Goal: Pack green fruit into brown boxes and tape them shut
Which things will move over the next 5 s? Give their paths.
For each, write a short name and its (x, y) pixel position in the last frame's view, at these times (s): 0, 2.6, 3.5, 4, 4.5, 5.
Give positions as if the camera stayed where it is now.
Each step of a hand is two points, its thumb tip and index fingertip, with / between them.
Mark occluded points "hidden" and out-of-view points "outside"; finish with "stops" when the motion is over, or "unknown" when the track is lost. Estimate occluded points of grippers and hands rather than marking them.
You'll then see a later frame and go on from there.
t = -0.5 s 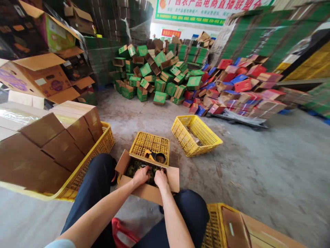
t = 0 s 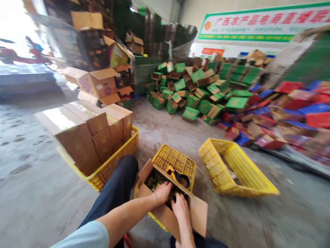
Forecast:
small brown cardboard box: (170, 200) (161, 191) (164, 190) stops
right hand: (175, 199)/(172, 192) (187, 195)/(187, 188) (185, 187)/(187, 181) (183, 192)/(187, 183) (183, 193)/(185, 184) (193, 192)/(195, 186)

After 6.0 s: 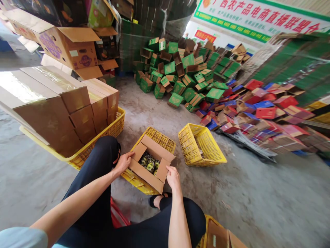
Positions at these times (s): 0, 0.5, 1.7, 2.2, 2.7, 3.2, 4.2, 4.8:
left hand: (130, 158)/(135, 153) (129, 158)/(135, 153) (134, 151)/(134, 154) (133, 155)/(133, 148) (133, 155)/(134, 148) (133, 155)/(134, 148) (133, 155)/(135, 146) (138, 151)/(137, 151)
right hand: (170, 172)/(164, 166) (170, 176)/(164, 165) (165, 174)/(165, 168) (165, 174)/(166, 167) (164, 170)/(176, 160) (170, 164)/(169, 163) (166, 167)/(167, 165) (168, 169)/(168, 166)

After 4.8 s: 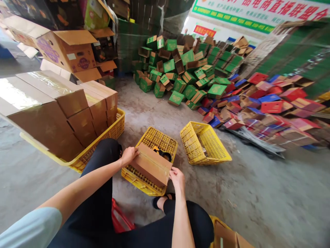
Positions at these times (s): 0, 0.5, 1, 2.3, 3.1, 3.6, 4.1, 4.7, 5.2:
left hand: (138, 152)/(138, 153) (138, 153)/(138, 151) (137, 153)/(140, 149) (142, 155)/(142, 148) (146, 174)/(149, 155) (145, 174)/(148, 154) (143, 150)/(140, 144) (143, 151)/(139, 152) (144, 149)/(142, 149)
right hand: (170, 170)/(170, 167) (169, 172)/(168, 172) (169, 173)/(168, 171) (152, 166)/(164, 159) (150, 173)/(159, 160) (154, 168)/(169, 160) (164, 165)/(170, 165) (165, 165)/(172, 167) (168, 165)/(170, 167)

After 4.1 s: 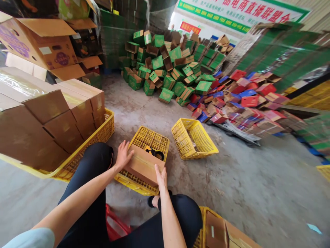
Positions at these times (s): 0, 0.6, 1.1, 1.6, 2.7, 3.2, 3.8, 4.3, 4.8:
small brown cardboard box: (144, 165) (147, 165) (146, 164) (145, 164) (144, 161) (144, 160) (140, 162) (133, 160) (133, 160)
yellow tape dispenser: (155, 153) (155, 153) (155, 153) (155, 153) (152, 150) (155, 144) (146, 153) stops
left hand: (135, 151)/(132, 145) (135, 152)/(132, 154) (136, 150)/(134, 150) (135, 150)/(134, 151) (137, 149)/(135, 147) (137, 149)/(135, 147) (137, 148)/(134, 146) (139, 139)/(139, 146) (139, 143)/(138, 145)
right hand: (157, 164)/(163, 164) (158, 164)/(165, 165) (161, 164)/(163, 165) (161, 163)/(161, 164) (153, 145)/(155, 145) (154, 142)/(157, 145) (149, 148)/(150, 155) (147, 150)/(149, 157) (147, 150)/(149, 157)

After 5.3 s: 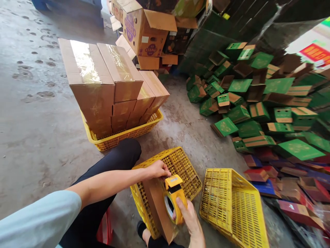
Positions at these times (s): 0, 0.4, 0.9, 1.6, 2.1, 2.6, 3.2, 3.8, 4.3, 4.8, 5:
small brown cardboard box: (160, 206) (160, 206) (160, 206) (160, 206) (160, 206) (161, 203) (167, 214) (174, 219) (181, 245) outside outside
yellow tape dispenser: (175, 198) (173, 198) (172, 201) (168, 194) (168, 195) (169, 197) (170, 199) (170, 199) (174, 211) (176, 217) (179, 225)
left hand: (172, 176)/(169, 178) (170, 171)/(164, 172) (157, 159)/(153, 160) (153, 157)/(149, 160) (153, 163)/(151, 161) (153, 168)/(152, 165) (153, 187)/(163, 172) (156, 201)/(166, 175) (154, 205)/(167, 180) (150, 207)/(167, 185) (150, 208)/(167, 185)
right hand: (177, 196)/(174, 205) (175, 195)/(173, 203) (171, 198)/(171, 205) (166, 189)/(169, 199) (167, 190)/(168, 199) (167, 192)/(169, 201) (170, 193)/(171, 202) (170, 191)/(171, 201) (173, 201)/(174, 214) (175, 209)/(173, 218) (179, 216)/(178, 227)

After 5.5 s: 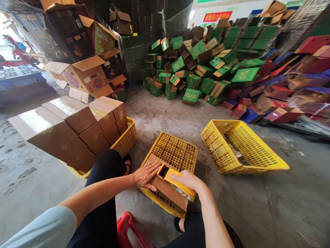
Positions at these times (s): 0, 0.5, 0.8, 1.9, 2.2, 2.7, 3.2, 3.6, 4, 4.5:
small brown cardboard box: (166, 183) (166, 179) (168, 183) (170, 185) (171, 188) (173, 186) (174, 185) (177, 186) (177, 186) (180, 188)
yellow tape dispenser: (176, 182) (189, 189) (191, 192) (200, 201) (201, 201) (200, 202) (206, 212) (209, 214) (209, 216) (218, 231)
left hand: (157, 192)/(162, 166) (156, 190)/(161, 166) (156, 191)/(161, 167) (160, 197)/(169, 176) (165, 203)/(176, 181) (168, 203)/(179, 183) (170, 205)/(180, 185) (171, 208)/(183, 187) (176, 212)/(189, 191) (175, 214)/(190, 196)
right hand: (170, 174)/(175, 183) (179, 181)/(185, 191) (183, 185)/(189, 194) (193, 193)/(201, 203) (192, 192)/(201, 203) (192, 194)/(201, 205) (198, 203)/(206, 215) (200, 204)/(209, 218) (200, 205)/(208, 220) (210, 220)/(217, 235)

